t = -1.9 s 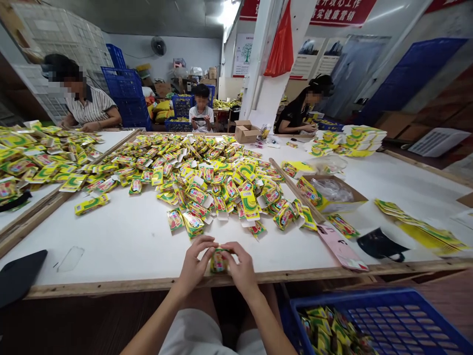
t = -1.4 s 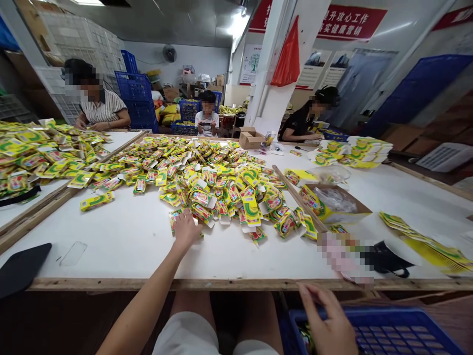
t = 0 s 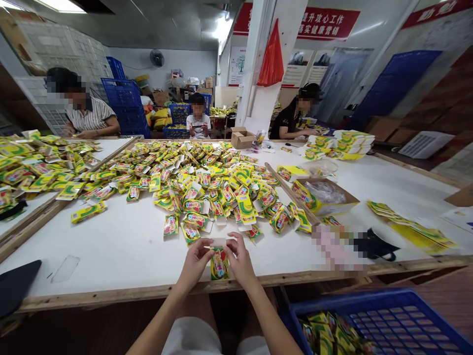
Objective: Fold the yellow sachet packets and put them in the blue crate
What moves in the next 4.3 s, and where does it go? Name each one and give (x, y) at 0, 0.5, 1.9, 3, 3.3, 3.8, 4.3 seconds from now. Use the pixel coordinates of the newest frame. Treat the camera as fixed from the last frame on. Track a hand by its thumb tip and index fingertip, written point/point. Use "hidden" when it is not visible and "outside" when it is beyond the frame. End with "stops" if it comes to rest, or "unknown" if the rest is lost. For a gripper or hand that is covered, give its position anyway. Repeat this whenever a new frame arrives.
yellow sachet packet: (191, 233) (191, 233) (204, 255) (209, 264) (209, 263) (291, 285) hidden
yellow sachet packet: hidden hidden (218, 233) (218, 233) (218, 233) (218, 236) (229, 255)
left hand: (214, 248)/(214, 242) (217, 245)/(217, 245) (210, 267)/(199, 251) (208, 248)/(209, 245) (207, 249)/(210, 248) (222, 241)/(213, 229) (220, 248)/(217, 240)
right hand: (225, 245)/(223, 235) (221, 244)/(219, 245) (210, 254)/(213, 241) (214, 247)/(212, 246) (215, 247)/(212, 248) (292, 266)/(292, 265) (241, 255)/(243, 247)

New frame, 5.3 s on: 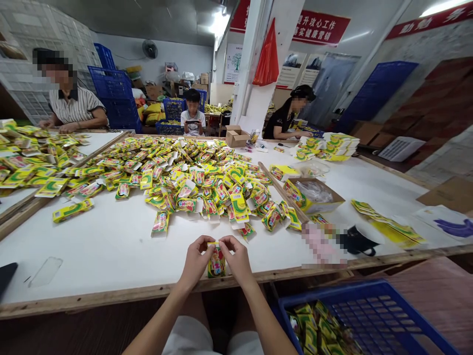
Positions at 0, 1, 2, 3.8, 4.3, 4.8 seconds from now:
yellow sachet packet: hidden (205, 219) (211, 262) hidden hidden hidden
yellow sachet packet: hidden hidden hidden (193, 210) (217, 263) (218, 264)
left hand: (216, 244)/(215, 242) (211, 224)/(210, 216) (207, 249)/(209, 242) (197, 213)/(198, 203) (214, 252)/(215, 251) (218, 249)/(219, 247)
right hand: (219, 241)/(219, 243) (296, 280)/(292, 278) (218, 246)/(214, 248) unknown

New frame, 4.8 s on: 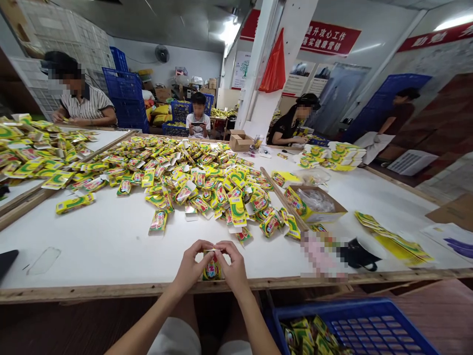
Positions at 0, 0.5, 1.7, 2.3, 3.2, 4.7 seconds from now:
yellow sachet packet: (237, 212) (237, 212) (246, 218) (208, 259) (210, 266) hidden
left hand: (212, 251)/(214, 249) (213, 247)/(214, 249) (209, 258)/(211, 253) (206, 259)/(203, 242) (206, 256)/(211, 248) (190, 219)/(192, 221)
right hand: (219, 250)/(215, 248) (220, 247)/(217, 248) (244, 216)/(238, 213) (219, 245)/(218, 249) (218, 252)/(215, 247) (245, 287)/(241, 284)

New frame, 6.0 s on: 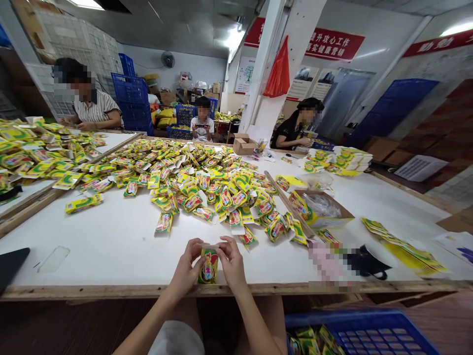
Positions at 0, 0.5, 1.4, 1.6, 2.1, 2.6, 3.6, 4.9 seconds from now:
yellow sachet packet: (164, 224) (164, 224) (196, 247) (212, 260) (214, 267) (214, 269) (214, 270) hidden
yellow sachet packet: (248, 239) (248, 239) (248, 239) (248, 239) (248, 239) (248, 239) (248, 239) (228, 264)
left hand: (207, 255)/(209, 246) (207, 248)/(208, 250) (188, 256)/(186, 235) (206, 260)/(205, 240) (213, 255)/(216, 253) (215, 252)/(216, 250) (213, 262)/(216, 254) (225, 261)/(225, 245)
right hand: (219, 247)/(216, 242) (214, 248)/(211, 249) (231, 262)/(228, 258) (212, 257)/(212, 243) (220, 254)/(218, 253) (220, 252)/(217, 251) (220, 260)/(218, 258) (238, 257)/(237, 256)

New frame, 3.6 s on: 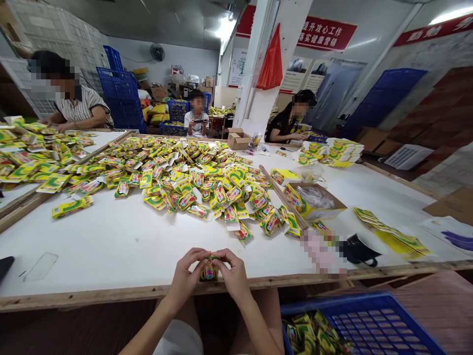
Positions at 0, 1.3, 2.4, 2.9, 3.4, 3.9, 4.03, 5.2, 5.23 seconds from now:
yellow sachet packet: (243, 234) (223, 263) (218, 269) (309, 300) hidden hidden hidden hidden hidden
yellow sachet packet: (231, 216) (231, 216) (231, 216) (231, 216) (235, 225) (214, 263) (214, 265) (207, 270) (209, 270)
left hand: (207, 262)/(211, 253) (220, 259)/(220, 243) (216, 252)/(219, 251) (211, 256)/(213, 253) (207, 255)/(208, 250) (211, 261)/(210, 247) (211, 261)/(212, 246) (206, 255)/(211, 252) (206, 257)/(211, 253)
right hand: (215, 259)/(212, 258) (233, 255)/(232, 254) (223, 252)/(221, 252) (293, 261)/(290, 260) (235, 229)/(233, 225) (224, 254)/(224, 246) (223, 256)/(223, 250) (213, 253)/(210, 253) (212, 255)/(209, 254)

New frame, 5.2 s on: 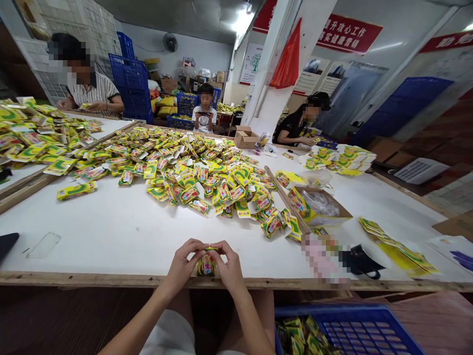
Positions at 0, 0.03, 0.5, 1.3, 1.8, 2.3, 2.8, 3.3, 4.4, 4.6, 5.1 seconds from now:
bunch of yellow sachet packets: hidden hidden hidden (222, 206) (204, 217) (207, 230) stops
yellow sachet packet: hidden hidden hidden hidden (214, 222) (222, 236) (209, 260) (208, 261) (208, 262) (207, 262) (208, 256)
left hand: (205, 249)/(210, 247) (205, 251)/(210, 247) (204, 254)/(207, 242) (203, 253)/(206, 243) (203, 252)/(206, 246) (202, 249)/(200, 237) (206, 256)/(209, 241) (206, 247)/(208, 242) (208, 247)/(207, 246) (207, 247)/(206, 248) (208, 259)/(205, 241)
right hand: (212, 248)/(209, 248) (211, 250)/(209, 248) (305, 253)/(299, 251) (244, 211)/(244, 201) (216, 227)/(212, 211) (224, 232)/(228, 229) (215, 257)/(216, 243) (213, 246)/(211, 241) (213, 249)/(213, 243) (212, 248)/(211, 246) (210, 257)/(208, 242)

